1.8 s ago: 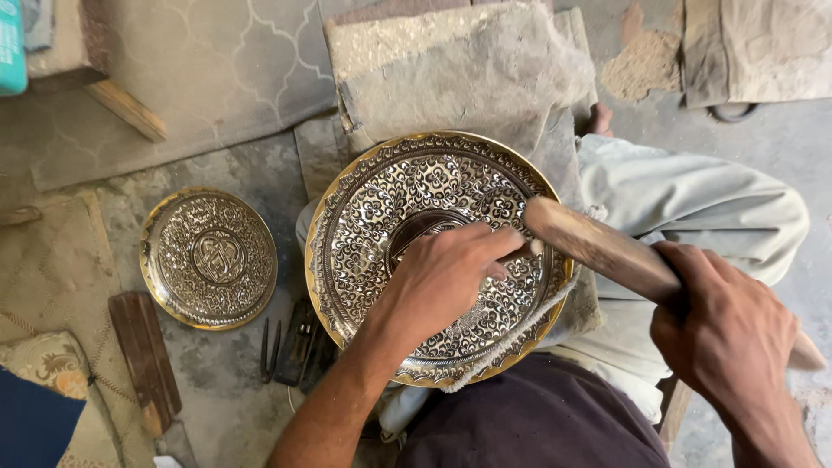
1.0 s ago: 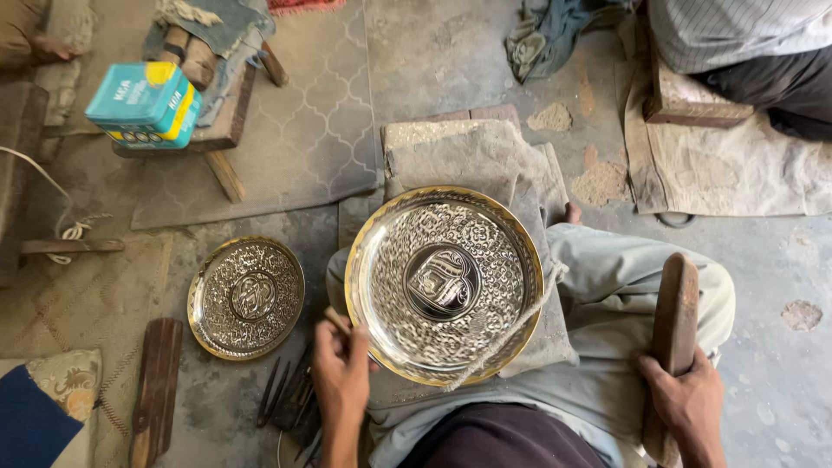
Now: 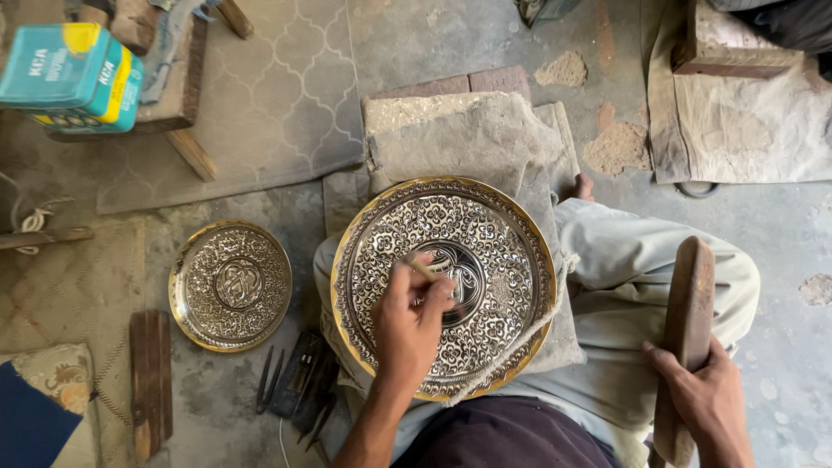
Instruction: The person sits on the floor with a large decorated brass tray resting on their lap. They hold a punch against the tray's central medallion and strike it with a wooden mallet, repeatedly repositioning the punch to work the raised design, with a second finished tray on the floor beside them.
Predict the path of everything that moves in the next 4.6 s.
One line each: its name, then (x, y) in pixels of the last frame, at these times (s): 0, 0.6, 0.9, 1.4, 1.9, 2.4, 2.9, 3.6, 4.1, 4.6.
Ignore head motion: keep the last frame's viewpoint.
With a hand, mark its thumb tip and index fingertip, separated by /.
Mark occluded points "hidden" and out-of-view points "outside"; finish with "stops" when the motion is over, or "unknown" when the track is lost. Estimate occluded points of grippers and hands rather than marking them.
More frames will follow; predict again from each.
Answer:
wooden mallet stick: (682, 351) (561, 213) (555, 203) (644, 236) (655, 301) (683, 291) (661, 331) (659, 341) (671, 337) (678, 234)
small metal punch: (426, 272) (437, 271) (445, 267) (485, 263) (511, 278) (521, 285) (529, 293) (523, 291) (439, 252) (448, 253)
left hand: (446, 280)/(435, 261) (464, 274)/(449, 281) (468, 270)/(454, 275) (493, 274)/(494, 252) (498, 280)/(516, 270) (497, 288)/(518, 281) (485, 291)/(526, 285) (490, 290)/(522, 285) (459, 259)/(451, 250) (467, 261)/(452, 248)
right hand: (650, 348)/(673, 341) (575, 231)/(561, 157) (576, 214)/(549, 177) (648, 260)/(630, 214) (652, 319)/(640, 287) (631, 332)/(644, 301) (630, 350)/(648, 312) (637, 361)/(647, 324) (649, 356)/(665, 318) (661, 256)/(668, 213)

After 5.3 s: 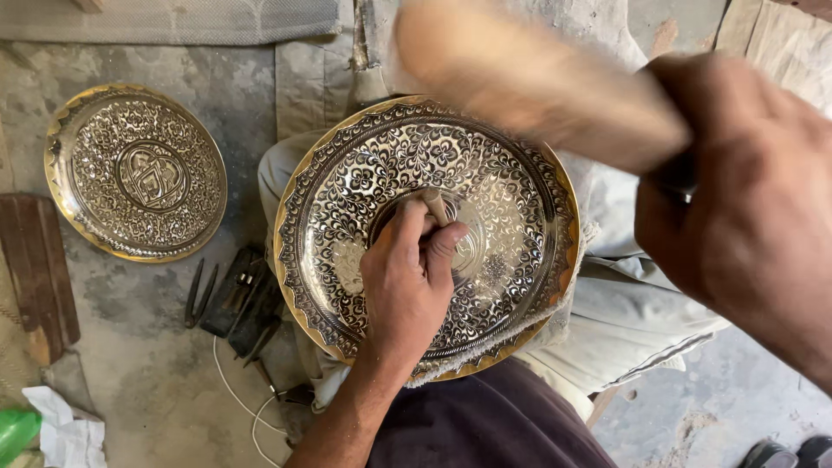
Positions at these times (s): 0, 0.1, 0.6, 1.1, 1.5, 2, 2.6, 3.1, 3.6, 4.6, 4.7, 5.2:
wooden mallet stick: (650, 127) (637, 162) (627, 167) (640, 163) (655, 130) (618, 128) (632, 168) (631, 159) (622, 161) (623, 145) (649, 133) (640, 153)
small metal punch: (438, 212) (441, 220) (427, 243) (435, 223) (436, 216) (438, 216) (441, 221) (439, 225) (441, 224) (443, 219) stops
left hand: (463, 225)/(443, 209) (465, 228)/(443, 220) (457, 230)/(443, 223) (463, 231)/(443, 227) (462, 229)/(440, 219) (466, 229)/(444, 228) (468, 232)/(446, 234) (464, 230)/(444, 219) (468, 234)/(448, 228) (465, 235)/(445, 223) (466, 231)/(449, 219) (470, 236)/(450, 231)
right hand: (656, 166)/(638, 93) (668, 176)/(619, 107) (650, 160)/(616, 113) (673, 162)/(630, 105) (638, 150)/(642, 67) (641, 153)/(603, 99) (652, 158)/(625, 129) (664, 150)/(623, 96) (658, 157)/(613, 125) (652, 153)/(641, 80) (688, 140)/(647, 93) (665, 143)/(620, 109)

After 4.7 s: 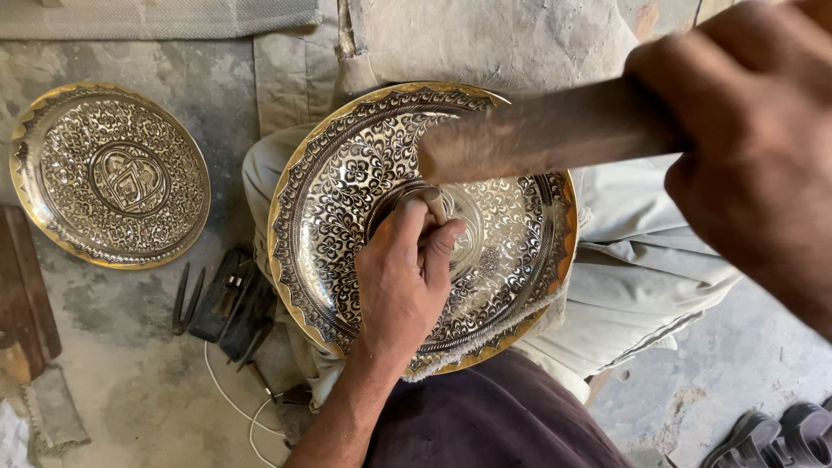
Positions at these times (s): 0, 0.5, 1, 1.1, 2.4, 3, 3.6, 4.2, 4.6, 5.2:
wooden mallet stick: (643, 114) (634, 135) (640, 141) (658, 131) (674, 252) (674, 237) (705, 163) (676, 115) (690, 138) (569, 157)
small metal punch: (437, 209) (442, 213) (447, 213) (446, 210) (215, 284) (337, 222) (451, 152) (434, 179) (412, 209) (408, 209)
left hand: (461, 222)/(442, 211) (465, 227)/(444, 224) (467, 231)/(450, 215) (464, 229)/(447, 213) (239, 284)/(213, 268) (357, 231)/(332, 191) (469, 172)/(457, 142) (461, 187)/(438, 160) (445, 199)/(428, 207) (438, 208)/(424, 215)
right hand: (682, 120)/(641, 74) (658, 125)/(613, 91) (648, 139)/(631, 98) (660, 153)/(644, 107) (635, 259)/(674, 243) (622, 250)/(665, 225) (658, 193)/(705, 126) (641, 129)/(599, 80) (563, 158)/(547, 92) (547, 172)/(531, 102)

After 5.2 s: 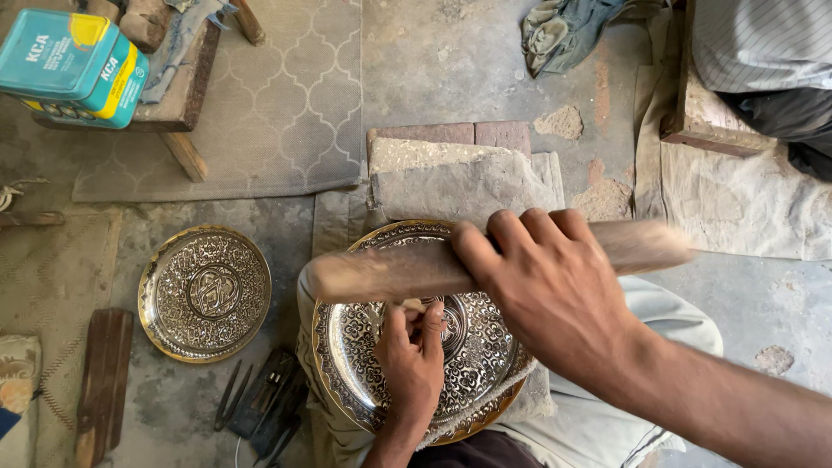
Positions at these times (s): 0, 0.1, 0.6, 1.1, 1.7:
wooden mallet stick: (504, 261) (564, 247) (619, 327) (612, 394) (604, 320)
small metal punch: (416, 308) (419, 309) (473, 295) (503, 322) (470, 291)
left hand: (438, 307)/(428, 313) (442, 308)/(432, 308) (476, 308)/(474, 303) (459, 314)/(492, 318) (471, 306)/(472, 293)
right hand: (493, 272)/(476, 231) (508, 271)/(490, 234) (610, 333)/(603, 294) (583, 403)/(605, 373) (594, 325)/(596, 287)

